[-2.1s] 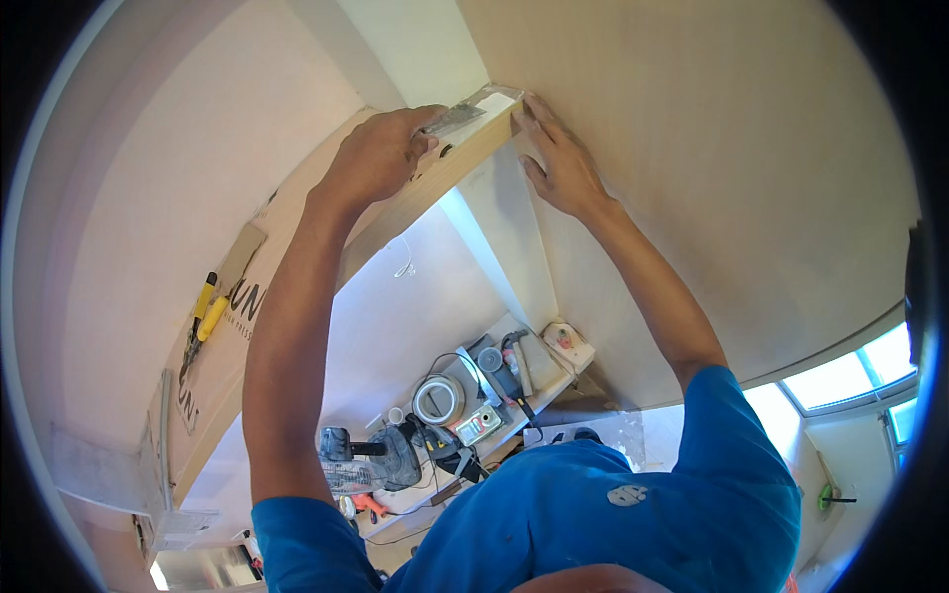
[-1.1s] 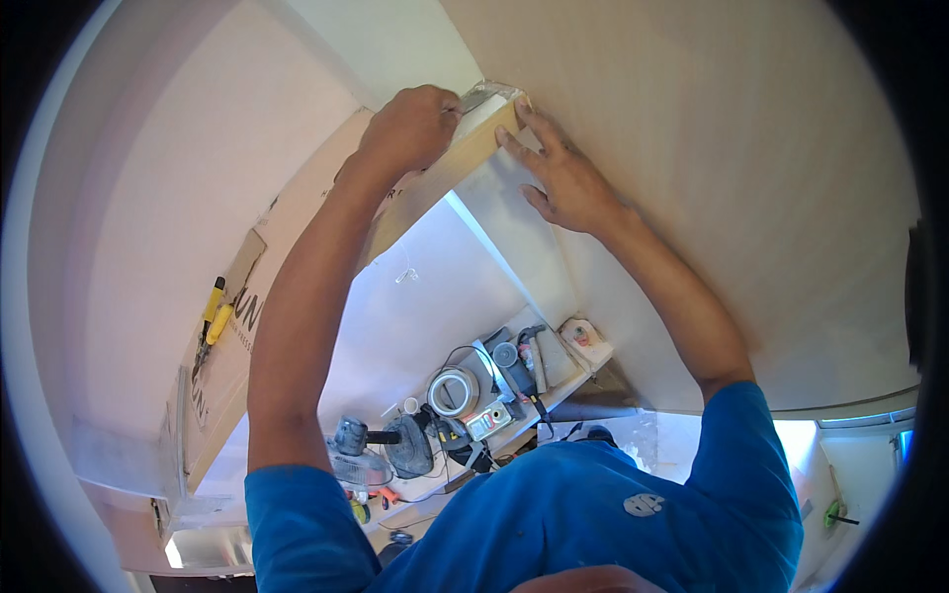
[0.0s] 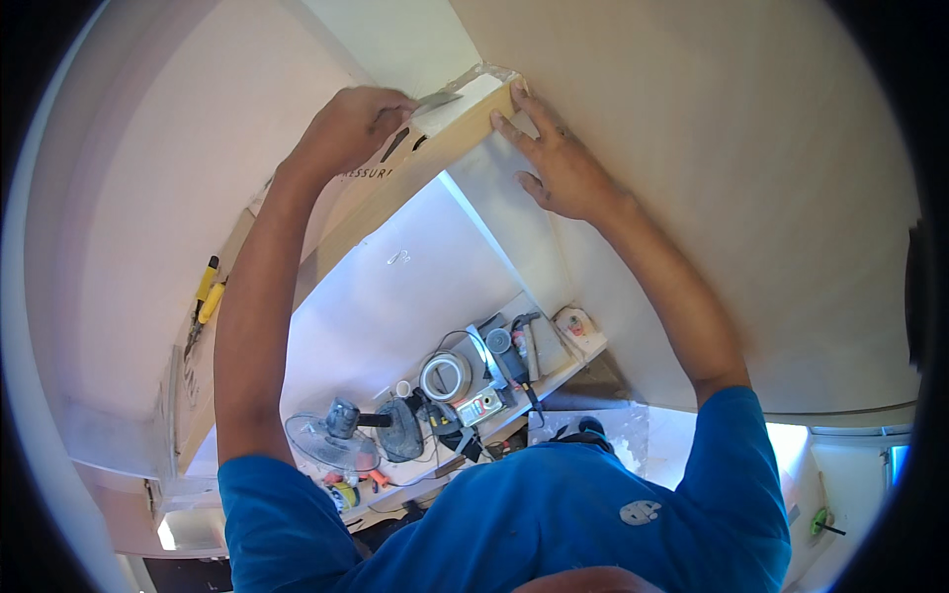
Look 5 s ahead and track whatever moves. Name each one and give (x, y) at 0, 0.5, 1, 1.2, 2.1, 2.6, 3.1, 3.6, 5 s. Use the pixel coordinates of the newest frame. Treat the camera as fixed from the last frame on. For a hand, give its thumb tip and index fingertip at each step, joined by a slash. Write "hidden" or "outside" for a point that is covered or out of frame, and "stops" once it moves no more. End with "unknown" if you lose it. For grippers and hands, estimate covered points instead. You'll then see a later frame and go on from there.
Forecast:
metal putty knife with a pale handle: (424, 104) (439, 94) (452, 79) (339, 82) (313, 178) (310, 174) (312, 174) (305, 179) (317, 157)
left hand: (405, 112)/(409, 105) (421, 107)/(427, 99) (427, 77)/(437, 67) (333, 111)/(338, 91) (309, 201)/(301, 179) (306, 202)/(298, 179) (308, 202)/(299, 178) (302, 206)/(294, 181) (312, 176)/(312, 158)
right hand: (523, 169)/(493, 114) (526, 171)/(493, 114) (521, 175)/(493, 121) (510, 158)/(500, 103) (425, 136)/(430, 109) (439, 143)/(426, 120) (447, 128)/(435, 108) (434, 112)/(427, 106) (418, 117)/(408, 106)

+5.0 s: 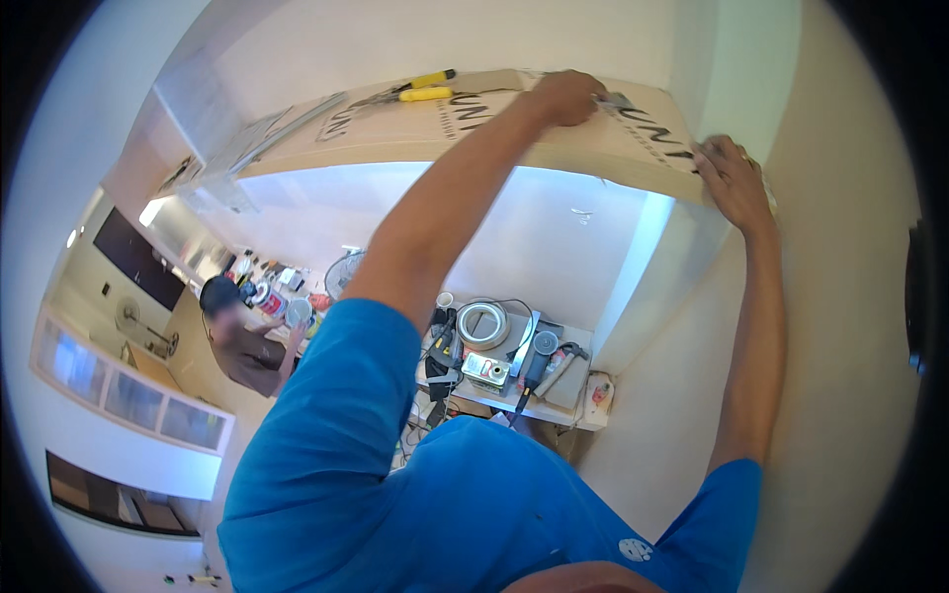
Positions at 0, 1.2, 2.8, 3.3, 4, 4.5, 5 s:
metal putty knife with a pale handle: (605, 101) (584, 105) stops
left hand: (594, 108)/(603, 98) (375, 156)/(379, 143) (378, 101)/(371, 92) unknown
right hand: (701, 160)/(697, 146) (613, 185)/(614, 147) (502, 178)/(490, 143) unknown

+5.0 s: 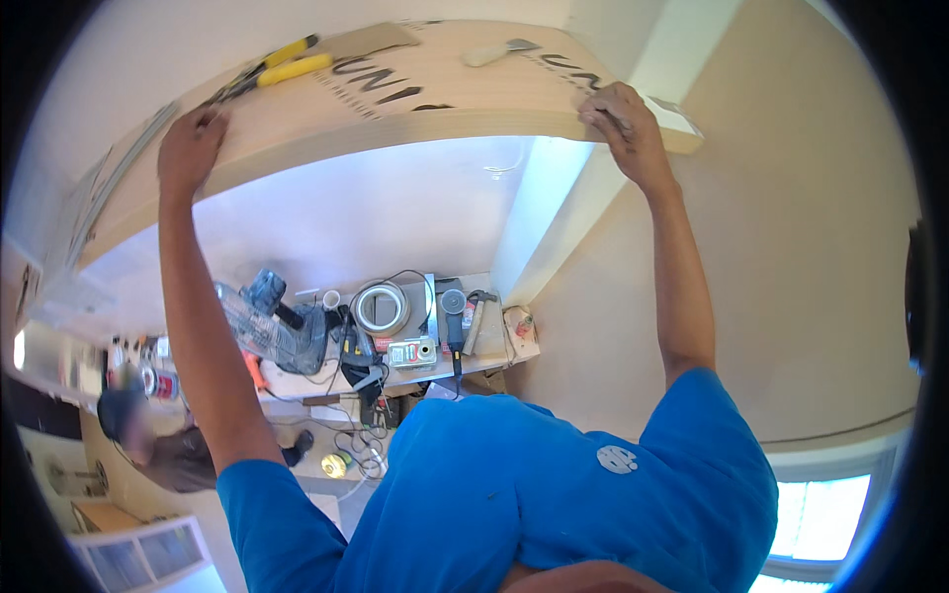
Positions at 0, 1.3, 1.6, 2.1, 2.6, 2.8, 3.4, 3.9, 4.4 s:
left hand: (224, 115)/(215, 117) (389, 129)/(391, 116) (391, 126)/(387, 117) (442, 119)/(441, 106) (558, 128)/(563, 108) (556, 132)/(561, 113) (514, 112)/(516, 102) (416, 120)/(430, 101) (609, 130)/(639, 115)
right hand: (589, 113)/(589, 108) (553, 128)/(557, 110) (534, 116)/(532, 108) (523, 121)/(523, 113) (605, 146)/(620, 112) (604, 147)/(617, 116) (610, 136)/(632, 111) (632, 147)/(644, 123) (648, 140)/(659, 120)

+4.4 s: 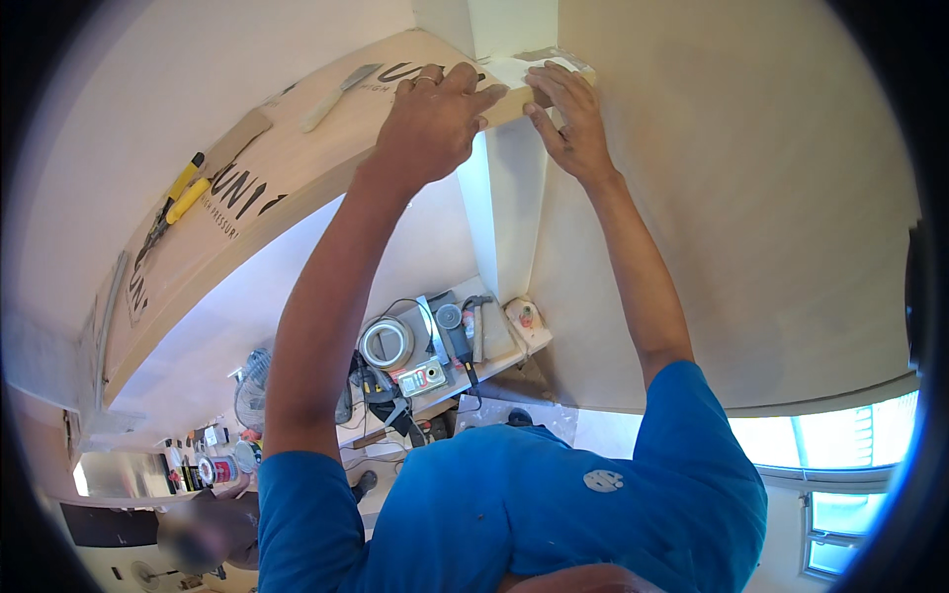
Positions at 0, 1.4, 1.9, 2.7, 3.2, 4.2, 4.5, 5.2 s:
left hand: (473, 121)/(498, 88) (495, 92)/(490, 89) (372, 95)/(367, 106) (488, 91)/(483, 84) (275, 195)/(263, 218) (348, 402)/(346, 401) (384, 430)/(379, 426) (387, 445)/(388, 452)
right hand: (530, 105)/(531, 79) (526, 104)/(526, 79) (525, 105)/(525, 79) (502, 102)/(524, 74) (499, 111)/(497, 89) (329, 177)/(309, 172) (261, 216)/(250, 215) (200, 274)/(196, 272)

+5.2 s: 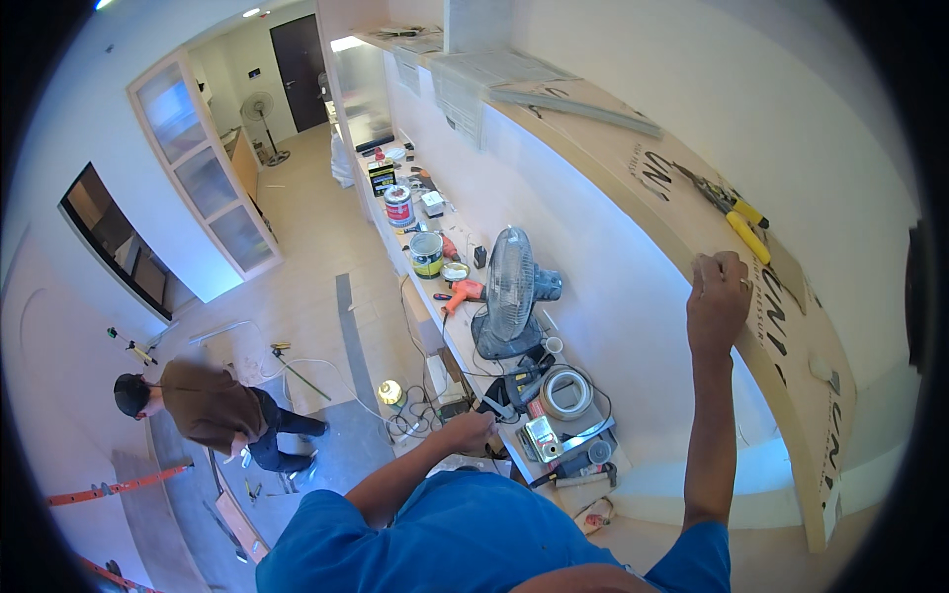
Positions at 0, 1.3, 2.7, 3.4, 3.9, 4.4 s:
left hand: (497, 430)/(486, 428) (417, 453)/(407, 448) (383, 543)/(378, 540) (419, 489)/(415, 491) (411, 471)/(406, 473) (518, 376)/(521, 374)
right hand: (698, 266)/(701, 263) (612, 192)/(606, 161) (626, 171)/(626, 147) (662, 236)/(652, 195) (738, 338)/(736, 299) (764, 394)/(779, 356)

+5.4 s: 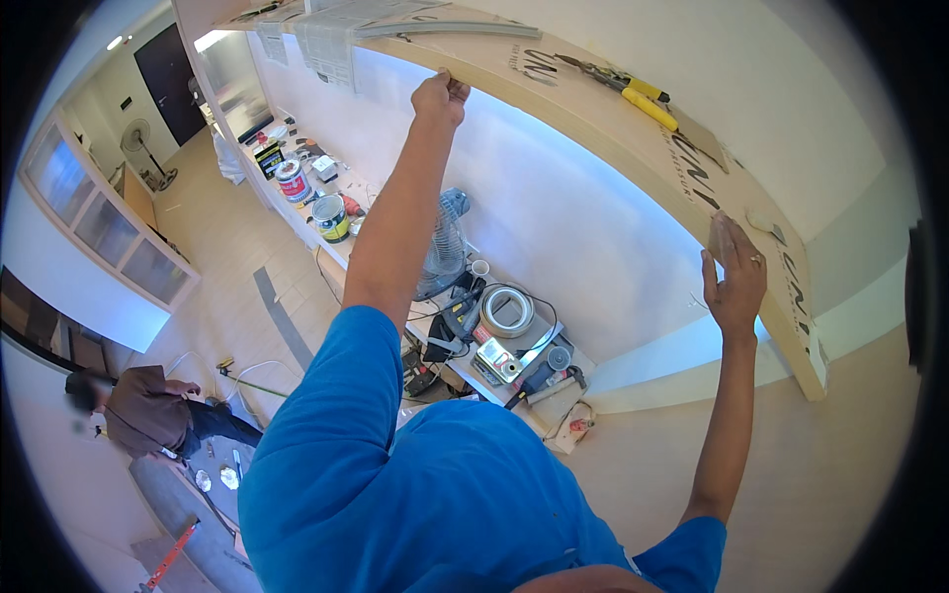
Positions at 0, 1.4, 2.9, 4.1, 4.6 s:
metal putty knife with a pale handle: (765, 225) (765, 225) (765, 225) (765, 225) (725, 170)
left hand: (436, 67)/(448, 68) (570, 140)/(577, 140) (465, 81)/(469, 80) (540, 89)/(538, 80) (544, 83)/(541, 74)
right hand: (710, 249)/(719, 218) (706, 246)/(717, 217) (707, 244)/(721, 217) (748, 271)/(764, 258) (709, 184)/(722, 194)

